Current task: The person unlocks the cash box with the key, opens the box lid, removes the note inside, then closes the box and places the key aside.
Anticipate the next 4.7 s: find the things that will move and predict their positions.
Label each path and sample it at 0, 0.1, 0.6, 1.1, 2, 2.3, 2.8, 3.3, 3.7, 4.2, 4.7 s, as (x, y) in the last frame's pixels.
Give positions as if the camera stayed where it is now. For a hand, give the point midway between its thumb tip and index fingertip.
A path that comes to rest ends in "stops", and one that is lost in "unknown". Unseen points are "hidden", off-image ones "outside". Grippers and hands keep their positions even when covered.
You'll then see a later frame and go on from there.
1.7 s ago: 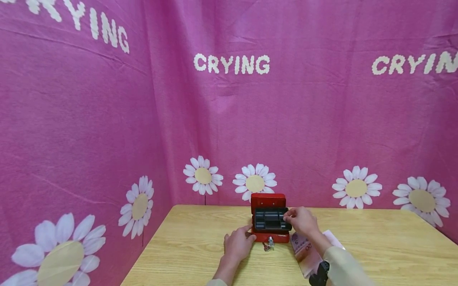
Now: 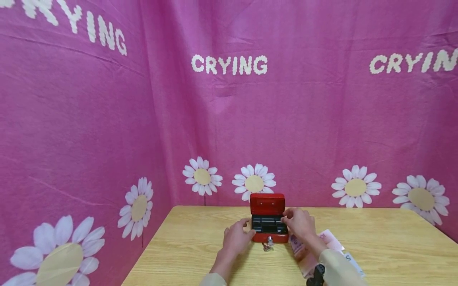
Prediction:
left hand: (254, 221) (254, 218) (254, 205) (256, 204) (256, 213) (256, 216) (256, 221) stops
right hand: (284, 213) (284, 211) (286, 203) (285, 203) (286, 210) (286, 213) (285, 221) (285, 223) (285, 225) (281, 220) (272, 232)

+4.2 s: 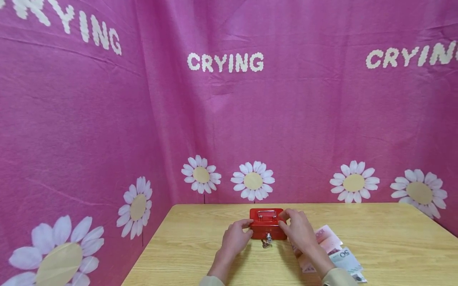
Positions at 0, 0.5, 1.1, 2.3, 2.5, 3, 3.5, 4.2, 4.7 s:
right hand: (280, 216) (271, 229) (272, 235) (271, 235) (270, 235) stops

